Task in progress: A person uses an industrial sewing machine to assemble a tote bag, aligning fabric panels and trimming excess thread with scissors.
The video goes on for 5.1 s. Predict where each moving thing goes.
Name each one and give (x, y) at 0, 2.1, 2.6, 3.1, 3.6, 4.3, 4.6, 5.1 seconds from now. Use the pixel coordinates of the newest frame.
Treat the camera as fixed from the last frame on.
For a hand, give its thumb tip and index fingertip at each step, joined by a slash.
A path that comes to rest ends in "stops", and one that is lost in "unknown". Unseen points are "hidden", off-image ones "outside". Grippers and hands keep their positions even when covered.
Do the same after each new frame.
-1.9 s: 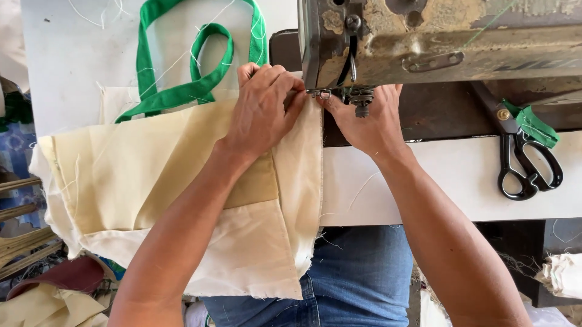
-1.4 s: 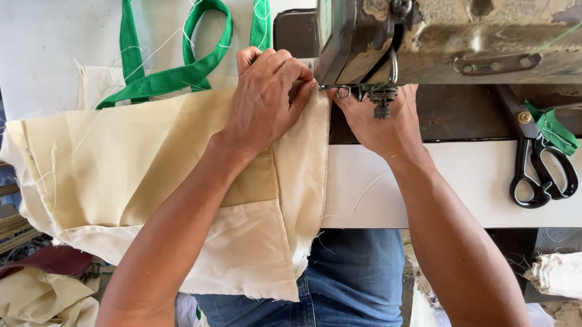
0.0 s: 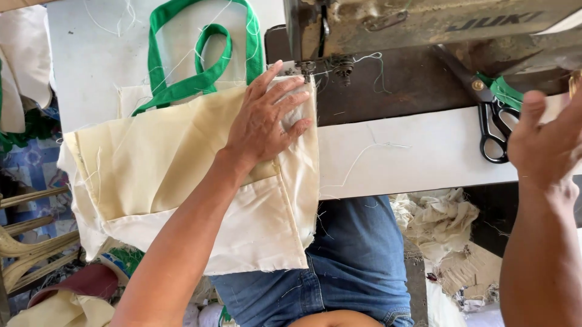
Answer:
cream tote bag with green handles: (195, 168) (189, 175) (195, 188) (221, 160) (239, 164) (239, 182) (242, 173) (245, 191)
left hand: (312, 121)/(308, 95) (305, 125)/(306, 98) (308, 137)/(303, 131) (305, 249)/(303, 249) (286, 260)/(291, 256) (328, 275)/(332, 273) (292, 242)/(280, 231) (312, 288)/(302, 285)
right hand: (532, 96)/outside (362, 87)/(369, 88) (432, 265)/(442, 258) (323, 212)/(324, 191) (323, 226)/(325, 208) (322, 263)/(324, 239) (321, 264)/(324, 239) (317, 264)/(322, 238)

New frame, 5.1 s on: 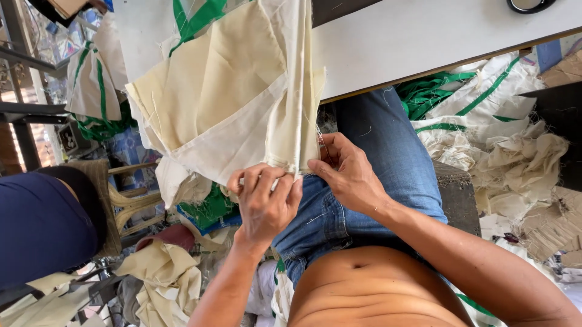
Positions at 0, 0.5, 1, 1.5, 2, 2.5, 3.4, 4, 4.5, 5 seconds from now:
cream tote bag with green handles: (226, 95) (214, 97) (208, 100) (211, 101) (213, 101) (218, 97) (210, 98) (208, 99) (208, 101) (195, 103)
left hand: (298, 174)/(292, 177) (298, 168)/(300, 172) (297, 171)/(294, 176) (286, 168)/(288, 172) (292, 162)/(288, 159) (293, 162)/(288, 172) (298, 163)/(290, 172) (299, 163)/(293, 175) (296, 165)/(288, 175) (277, 165)/(264, 181)
right hand: (308, 163)/(314, 145) (309, 165)/(311, 138) (308, 166)/(315, 127) (308, 169)/(309, 129) (310, 165)/(309, 125) (314, 164)/(309, 122) (311, 161)/(312, 127) (308, 163)/(307, 131) (320, 160)/(305, 124) (316, 115)/(319, 101)

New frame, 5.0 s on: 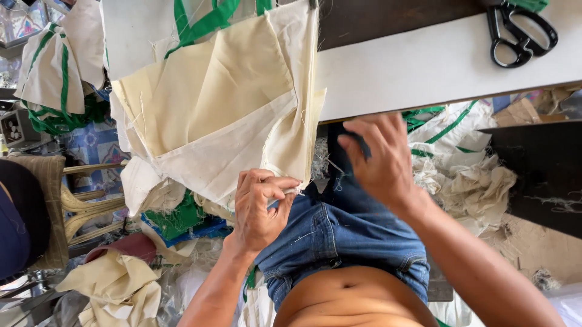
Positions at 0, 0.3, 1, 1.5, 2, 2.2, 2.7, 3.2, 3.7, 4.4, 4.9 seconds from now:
cream tote bag with green handles: (221, 111) (215, 120) (201, 120) (202, 119) (203, 125) (200, 127) (201, 115) (203, 125) (200, 129) (198, 134) (192, 143)
left hand: (296, 183)/(283, 198) (285, 195)/(266, 208) (282, 199)/(264, 214) (282, 196)/(267, 211) (281, 199)/(266, 217) (281, 201)/(266, 217) (279, 192)/(264, 210) (284, 201)/(267, 218) (283, 205)/(262, 224) (285, 205)/(263, 226) (282, 210)/(269, 232)
right hand: (337, 137)/(341, 125) (326, 110)/(318, 96) (512, 140)/(517, 122) (429, 187)/(433, 195) (322, 212)/(321, 205) (424, 172)/(409, 171) (409, 175)/(428, 179) (309, 122)/(309, 118) (302, 105)/(298, 105) (292, 101)/(282, 98) (295, 104)/(281, 103)

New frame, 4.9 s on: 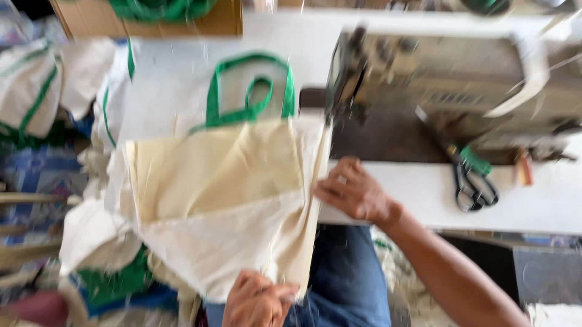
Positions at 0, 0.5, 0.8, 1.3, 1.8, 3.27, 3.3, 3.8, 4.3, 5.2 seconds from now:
cream tote bag with green handles: (223, 200) (222, 204) (232, 205) (225, 210) (231, 207) (230, 152) (229, 153) (224, 145) (235, 128) (226, 177)
right hand: (324, 189)/(314, 186) (319, 202)/(318, 194) (326, 203)/(321, 194) (330, 199)/(314, 188) (337, 201)/(322, 192) (324, 172)/(319, 175) (325, 172)/(319, 174) (326, 160)/(323, 165) (344, 149)/(333, 151) (335, 163)/(325, 160)

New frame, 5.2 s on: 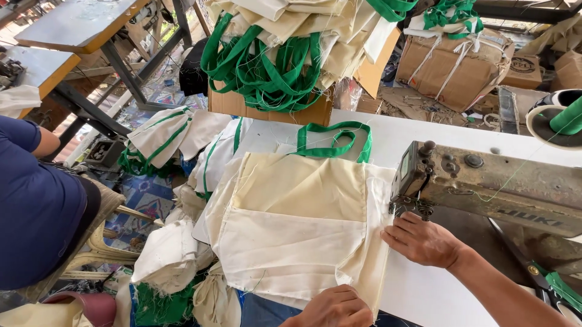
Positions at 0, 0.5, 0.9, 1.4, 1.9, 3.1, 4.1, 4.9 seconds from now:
cream tote bag with green handles: (296, 225) (290, 224) (299, 214) (300, 209) (308, 205) (320, 204) (316, 197) (323, 201)
left hand: (368, 320)/(359, 320) (364, 317)/(351, 320) (364, 308)/(366, 305) (365, 299)/(364, 298) (365, 296)/(361, 297) (365, 296)/(357, 299) (366, 285)/(359, 287) (379, 286)/(369, 288)
right hand: (394, 237)/(385, 231) (390, 233)/(386, 234) (391, 226)/(386, 225) (394, 231)/(381, 226) (388, 256)/(392, 232) (384, 261)/(390, 228) (385, 257)/(392, 220) (385, 247)/(394, 214)

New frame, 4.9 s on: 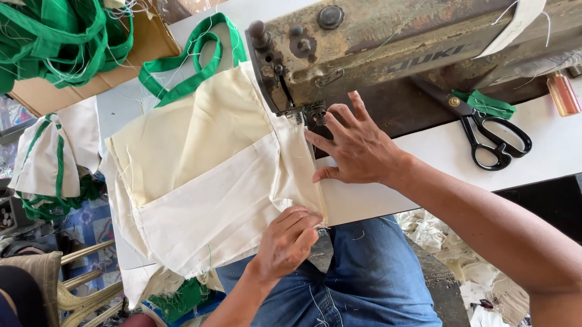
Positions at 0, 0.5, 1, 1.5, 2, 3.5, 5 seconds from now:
cream tote bag with green handles: (214, 173) (214, 153) (214, 153) (214, 153) (206, 147) (191, 120) (183, 129)
left hand: (318, 225)/(308, 236) (314, 206)/(302, 219) (316, 201)/(302, 215) (316, 198)/(304, 214) (309, 182)/(301, 197) (297, 129)/(294, 139) (290, 128)/(292, 124)
right hand: (311, 177)/(307, 130) (314, 168)/(309, 124) (312, 171)/(309, 124) (315, 175)/(312, 126) (333, 177)/(329, 130) (312, 138)/(307, 122) (302, 143)/(305, 141)

